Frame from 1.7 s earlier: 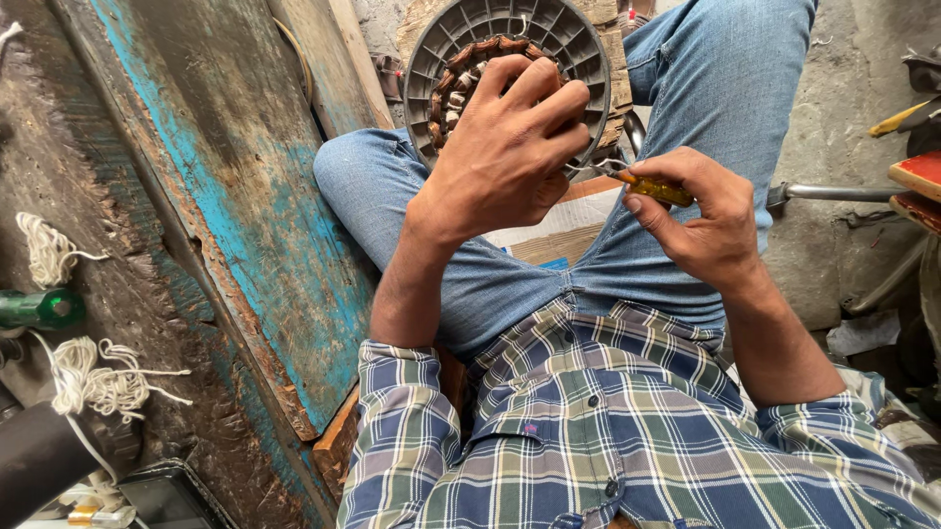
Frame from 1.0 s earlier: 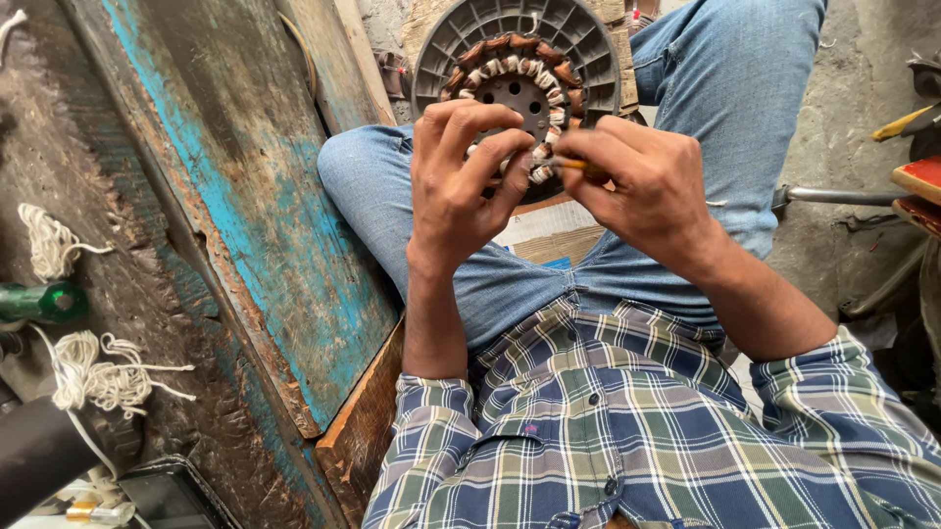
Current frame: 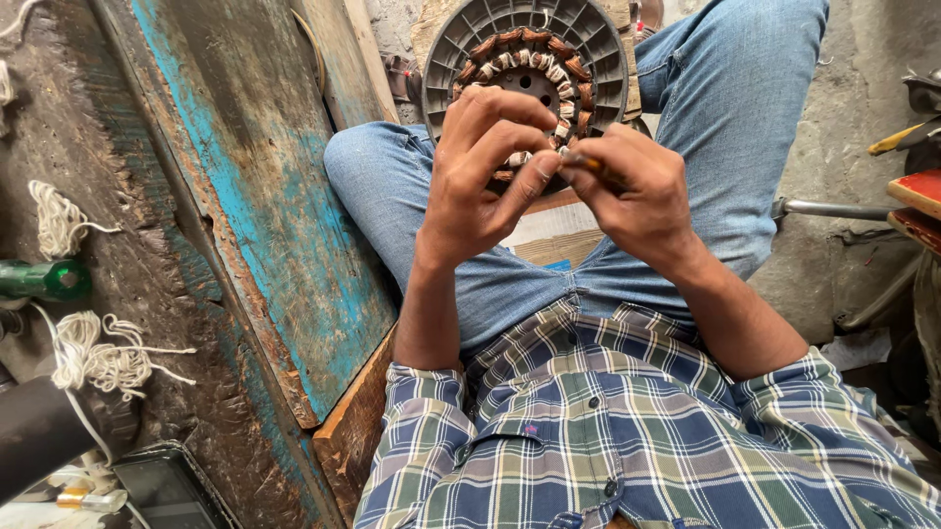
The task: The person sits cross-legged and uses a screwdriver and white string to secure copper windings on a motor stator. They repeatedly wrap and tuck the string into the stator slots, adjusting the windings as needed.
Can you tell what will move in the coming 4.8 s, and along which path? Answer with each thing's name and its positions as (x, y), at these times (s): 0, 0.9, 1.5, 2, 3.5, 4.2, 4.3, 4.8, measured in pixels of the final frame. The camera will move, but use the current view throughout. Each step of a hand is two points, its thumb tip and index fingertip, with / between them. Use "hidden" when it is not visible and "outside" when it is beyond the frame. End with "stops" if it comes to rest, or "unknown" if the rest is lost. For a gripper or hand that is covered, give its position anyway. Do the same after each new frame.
motor stator with copper windings: (522, 98) (522, 100) (526, 98) (527, 101) (517, 106) (531, 113) (537, 113) (542, 118)
yellow-handled screwdriver: (587, 162) (602, 175) (629, 163) (620, 154) (770, 157) (639, 157) stops
white binding string: (560, 153) (563, 153) (575, 149) (565, 149) (675, 124) (765, 107) stops
left hand: (558, 161)/(546, 147) (558, 160)/(555, 132) (565, 128)/(553, 108) (543, 89)/(541, 60) (563, 171)/(556, 164) (559, 187)/(538, 125) (551, 192)/(541, 130) (566, 198)/(537, 168)
right hand: (570, 168)/(577, 155) (570, 162)/(573, 146) (581, 174)/(584, 166) (573, 162)/(574, 157) (742, 120)/(763, 91) (612, 170)/(604, 155) (609, 176)/(599, 162) (609, 183)/(578, 165)

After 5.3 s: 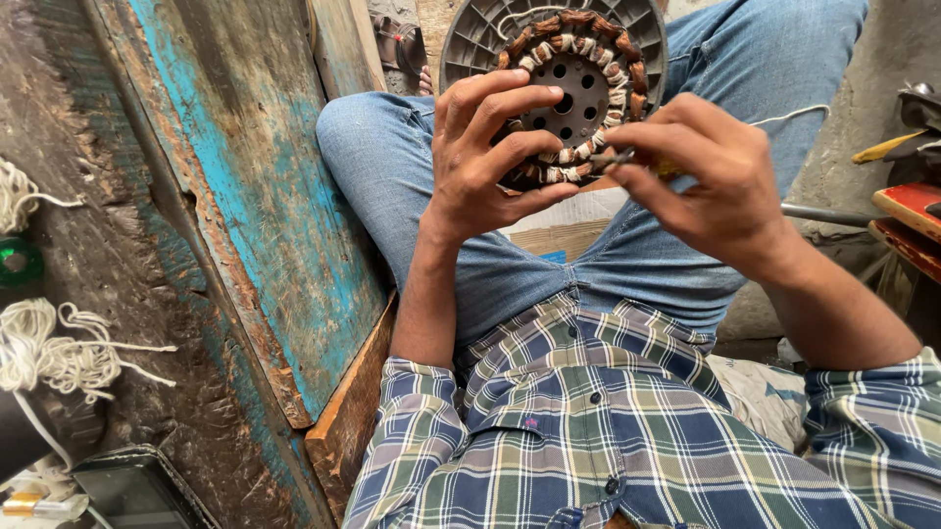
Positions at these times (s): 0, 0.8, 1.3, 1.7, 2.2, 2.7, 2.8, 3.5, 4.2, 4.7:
yellow-handled screwdriver: (647, 163) (631, 208) (630, 200) (624, 227) (657, 214) (667, 186) (630, 193) (674, 183) (621, 185) (642, 190)
white binding string: (787, 115) (733, 130) (742, 128) (593, 189) (578, 202) (671, 263) (591, 172) (623, 194) (587, 166) (589, 166)
left hand: (581, 188)/(553, 146) (585, 181)/(556, 132) (588, 179)/(556, 132) (594, 180)/(594, 164) (613, 289)/(581, 272) (652, 334)/(628, 310) (612, 278)/(592, 263) (565, 191)/(552, 183) stops
right hand: (604, 172)/(606, 142) (598, 180)/(612, 169) (591, 173)/(596, 158) (589, 230)/(593, 221) (611, 218)/(606, 196) (608, 168)/(624, 150) (591, 171)/(603, 151) (618, 154)/(637, 146) (595, 162)/(605, 152) (601, 173)/(612, 152)

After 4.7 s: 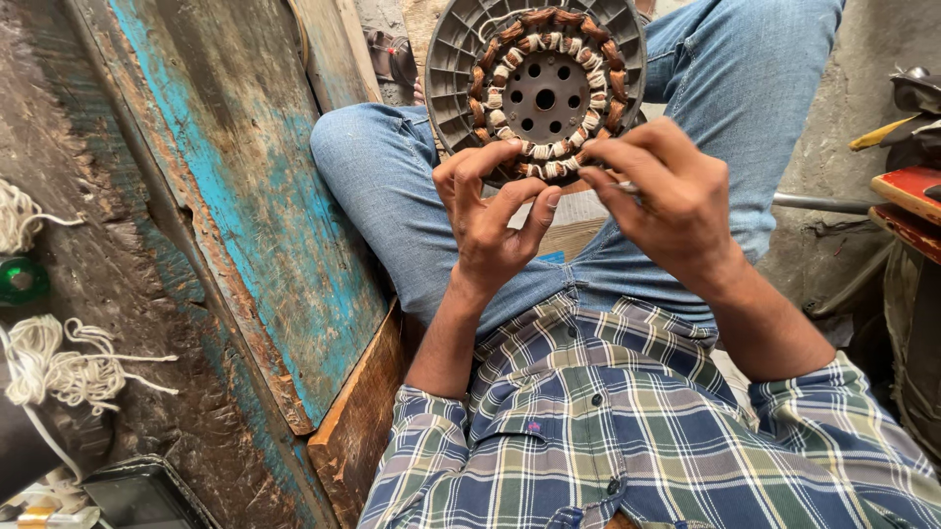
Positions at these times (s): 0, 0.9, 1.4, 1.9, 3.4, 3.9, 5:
yellow-handled screwdriver: (629, 187) (630, 174) (659, 165) (637, 167) (663, 145) (800, 194) (611, 185)
white binding string: (576, 166) (652, 251) (637, 228) (616, 205) (572, 157) (532, 204) (567, 160)
left hand: (559, 189)/(542, 186) (562, 192)/(541, 190) (563, 189)/(542, 189) (561, 191)/(540, 188) (570, 141)/(555, 113) (559, 205)/(553, 189) (551, 184)/(547, 142)
right hand: (588, 172)/(598, 151) (584, 173)/(596, 143) (598, 165)/(602, 168) (588, 168)/(595, 156) (574, 174)/(585, 124) (703, 205)/(696, 181) (579, 151)/(581, 127)

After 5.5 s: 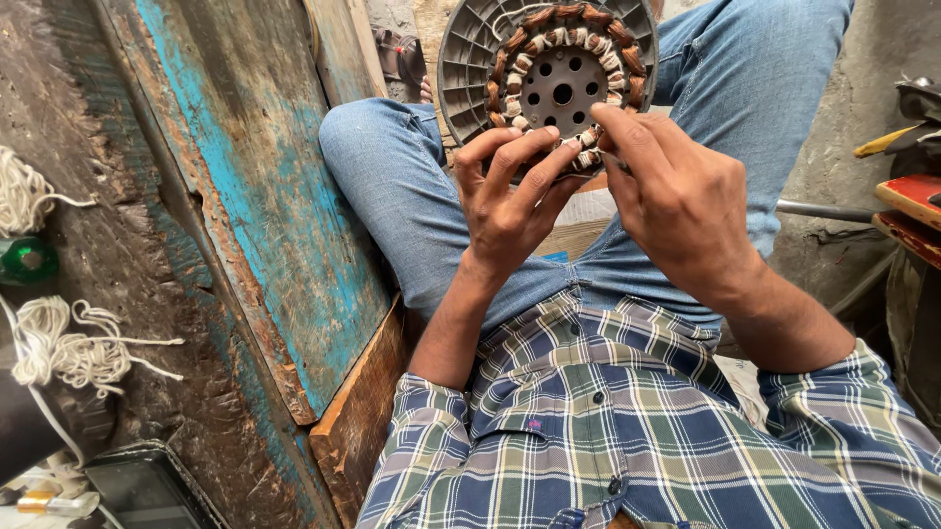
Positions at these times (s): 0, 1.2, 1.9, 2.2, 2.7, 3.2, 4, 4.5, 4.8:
yellow-handled screwdriver: (623, 168) hidden (646, 170) (636, 162) (633, 158) (630, 153) (613, 174) (638, 147) (627, 156)
white binding string: (588, 156) (571, 168) (590, 157) (594, 157) hidden hidden hidden hidden hidden
left hand: (580, 176)/(572, 146) (566, 198)/(565, 189) (588, 171)/(578, 149) (602, 171)/(594, 155) (591, 176)/(590, 164) (560, 188)/(557, 181) (577, 180)/(563, 154) (580, 177)/(561, 162) (583, 175)/(565, 161)
right hand: (600, 156)/(597, 104) (610, 161)/(595, 113) (617, 158)/(620, 136) (606, 158)/(617, 137) (632, 139)/(640, 98) (623, 176)/(621, 137) (630, 182)/(616, 149) (621, 171)/(616, 141) (614, 176)/(607, 146)

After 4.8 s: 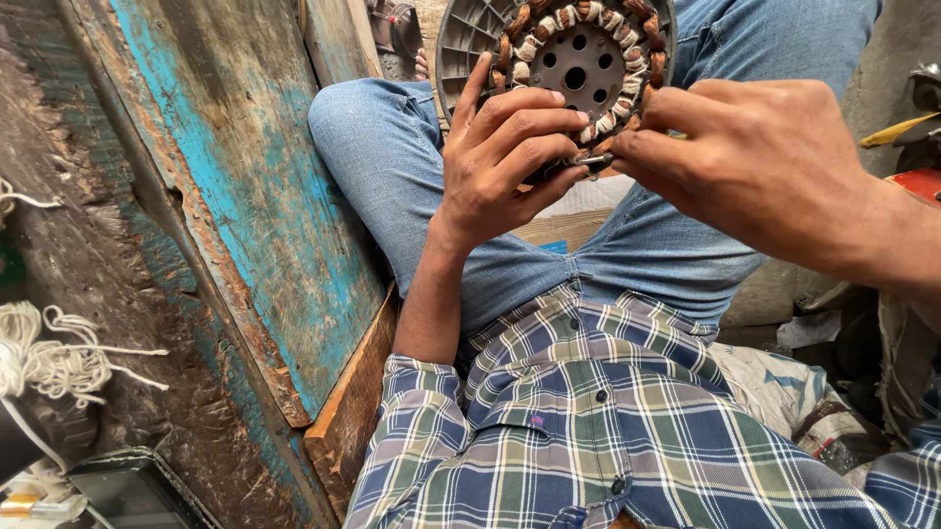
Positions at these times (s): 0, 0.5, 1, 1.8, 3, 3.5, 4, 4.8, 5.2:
yellow-handled screwdriver: (640, 150) (645, 145) (611, 156) (588, 166) (543, 194) (560, 190) (586, 175) (615, 151) (633, 136)
white binding string: hidden hidden hidden (552, 149) (504, 148) (537, 133) (567, 152) stops
left hand: (590, 167)/(572, 151) (589, 163)/(578, 149) (588, 163)/(566, 150) (549, 189)/(546, 187) (474, 153)/(469, 152) (522, 119)/(528, 75) (513, 121)/(524, 84) (516, 122)/(526, 82) (537, 144)/(525, 114)
right hand: (624, 171)/(619, 138) (628, 168)/(626, 139) (609, 169)/(618, 145) (596, 163)/(580, 137) (597, 158)/(591, 133) (598, 159)/(604, 129) (618, 163)/(581, 130) (604, 151)/(597, 133) (635, 157)/(630, 120)

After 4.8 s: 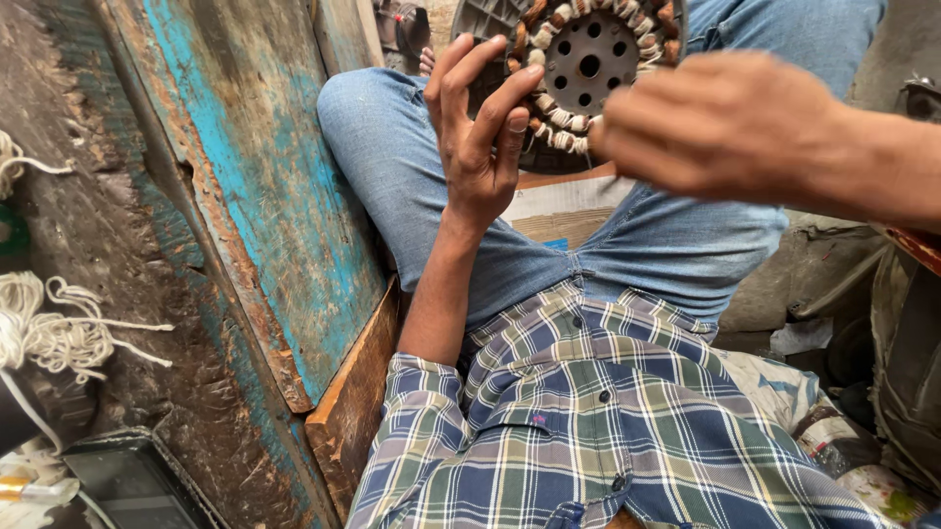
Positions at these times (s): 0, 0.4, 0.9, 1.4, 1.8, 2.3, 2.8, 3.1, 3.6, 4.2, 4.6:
yellow-handled screwdriver: (624, 144) (643, 128) (666, 154) (648, 163) (654, 146) (679, 133) (641, 182) (634, 183) (603, 198) (614, 204) (648, 171)
left hand: (525, 114)/(536, 75) (546, 137)/(535, 107) (588, 157)/(568, 131) (591, 152)/(568, 127) (597, 156)/(571, 128) (577, 156)/(575, 137) (570, 143)/(566, 126) (567, 135)/(566, 121) (561, 155)/(565, 123) (567, 158)/(568, 128) (577, 159)/(583, 142)
right hand: (612, 145)/(606, 126) (645, 149)/(641, 111) (659, 172)/(639, 153) (668, 192)/(640, 150) (637, 168)/(633, 141) (669, 151)/(667, 126) (615, 186)/(616, 162) (609, 184)/(612, 161) (573, 176)/(596, 168) (582, 169)/(603, 166) (611, 165)/(630, 150)

